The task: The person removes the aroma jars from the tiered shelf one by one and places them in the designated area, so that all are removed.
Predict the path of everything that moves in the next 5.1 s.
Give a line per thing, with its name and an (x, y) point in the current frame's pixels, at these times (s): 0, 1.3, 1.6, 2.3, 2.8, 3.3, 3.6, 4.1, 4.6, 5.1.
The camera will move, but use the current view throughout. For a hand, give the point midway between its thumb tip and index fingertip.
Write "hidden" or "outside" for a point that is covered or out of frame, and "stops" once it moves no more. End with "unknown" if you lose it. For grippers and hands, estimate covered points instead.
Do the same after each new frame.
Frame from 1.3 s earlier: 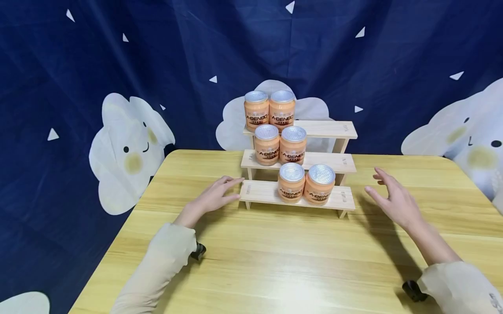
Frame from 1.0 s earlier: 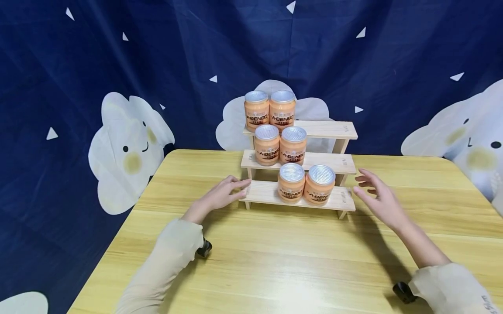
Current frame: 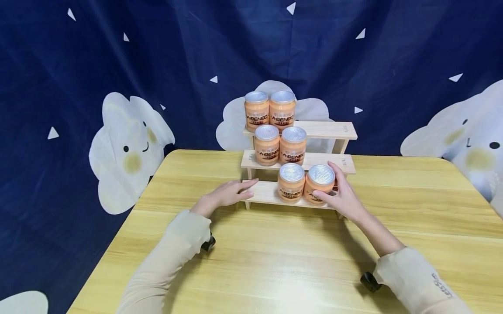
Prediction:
orange aroma jar with silver lid: (319, 185) (357, 190) (374, 187) (371, 181) stops
right hand: (322, 177) (362, 183) (381, 179) (378, 173) (376, 173) (374, 172) (376, 170) (384, 167) (362, 168) (332, 173)

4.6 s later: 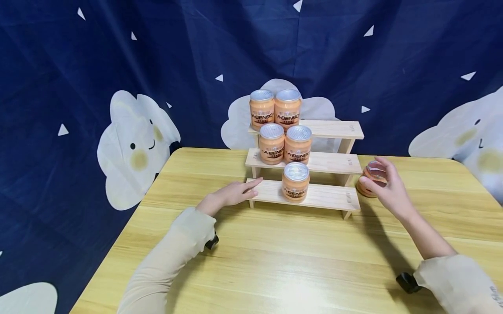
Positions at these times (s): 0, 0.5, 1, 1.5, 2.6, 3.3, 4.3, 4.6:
orange aroma jar with silver lid: (296, 182) (296, 182) (296, 182) (295, 182) (319, 189) (375, 191) (404, 191) (403, 189)
right hand: (368, 168) (338, 172) (308, 175) (296, 174) (320, 182) (379, 184) (412, 182) (411, 181)

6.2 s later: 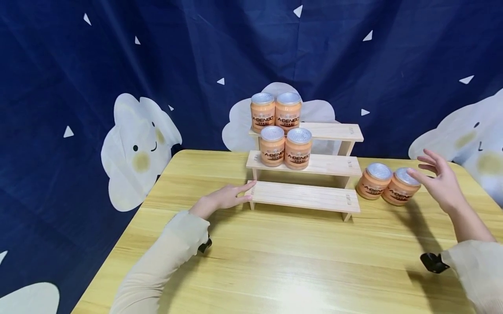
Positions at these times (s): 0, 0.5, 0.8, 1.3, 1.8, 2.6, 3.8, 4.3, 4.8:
orange aroma jar with silver lid: (298, 148) (298, 148) (298, 148) (298, 148) (298, 149) (324, 154) (414, 161) (455, 171) (441, 184)
right hand: (419, 158) (373, 144) (341, 143) (309, 140) (300, 140) (326, 146) (421, 152) (466, 167) (447, 178)

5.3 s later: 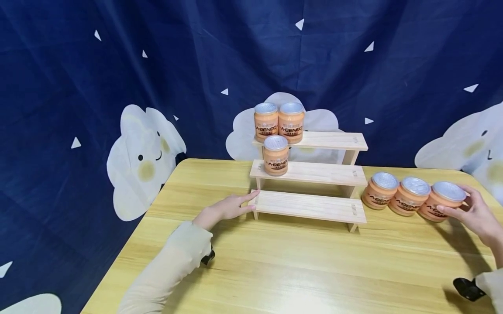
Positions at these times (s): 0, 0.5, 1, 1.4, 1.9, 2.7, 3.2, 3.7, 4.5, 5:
orange aroma jar with silver lid: (276, 155) (276, 155) (276, 155) (276, 155) (276, 155) (276, 155) (276, 155) (276, 156) (279, 158) (302, 165)
right hand: (447, 197) (452, 192) (465, 182) (446, 175) (401, 163) (329, 153) (301, 148) (280, 148) (279, 151) (305, 158)

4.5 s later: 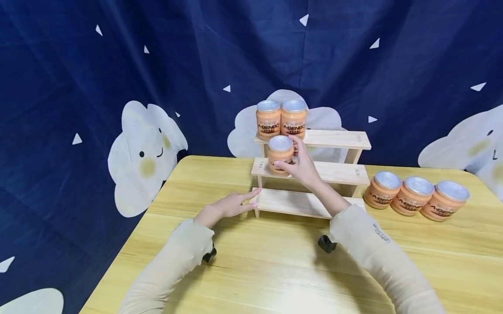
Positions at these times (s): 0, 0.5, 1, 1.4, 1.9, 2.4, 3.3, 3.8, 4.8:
orange aroma jar with silver lid: (281, 156) (304, 164) (357, 175) (389, 190) (392, 210) (387, 216) (388, 213) stops
right hand: (281, 149) (307, 157) (364, 171) (398, 186) (397, 202) (392, 210) (396, 204) (414, 172) (339, 137)

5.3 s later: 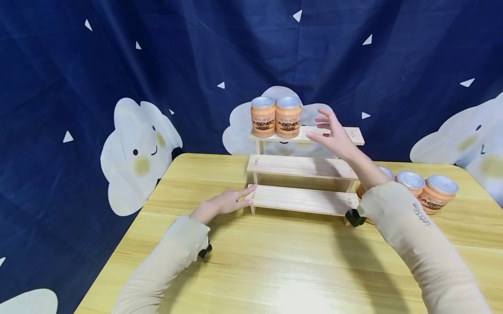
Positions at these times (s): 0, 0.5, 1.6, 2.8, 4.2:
orange aroma jar with silver lid: (288, 118) (288, 118) (288, 118) (325, 148) (435, 192)
right hand: (313, 120) (298, 114) (291, 110) (330, 143) (443, 189)

